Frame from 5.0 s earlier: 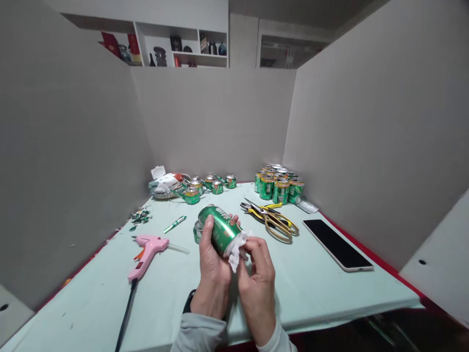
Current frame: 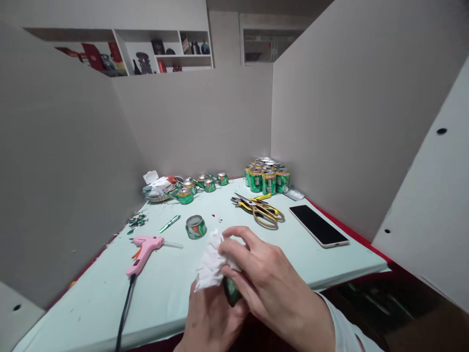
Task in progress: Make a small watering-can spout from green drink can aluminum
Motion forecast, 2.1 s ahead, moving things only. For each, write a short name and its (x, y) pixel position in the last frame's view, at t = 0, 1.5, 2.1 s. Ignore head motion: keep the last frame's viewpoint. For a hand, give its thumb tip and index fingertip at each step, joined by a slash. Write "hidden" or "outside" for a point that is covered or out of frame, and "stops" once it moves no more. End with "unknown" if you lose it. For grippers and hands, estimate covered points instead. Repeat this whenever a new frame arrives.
green drink can: hidden (227, 251) (219, 258)
crumpled white tissue: (212, 262) (255, 225) (229, 235)
right hand: (226, 264)/(215, 259) (250, 226)/(239, 221) (239, 239)/(222, 230)

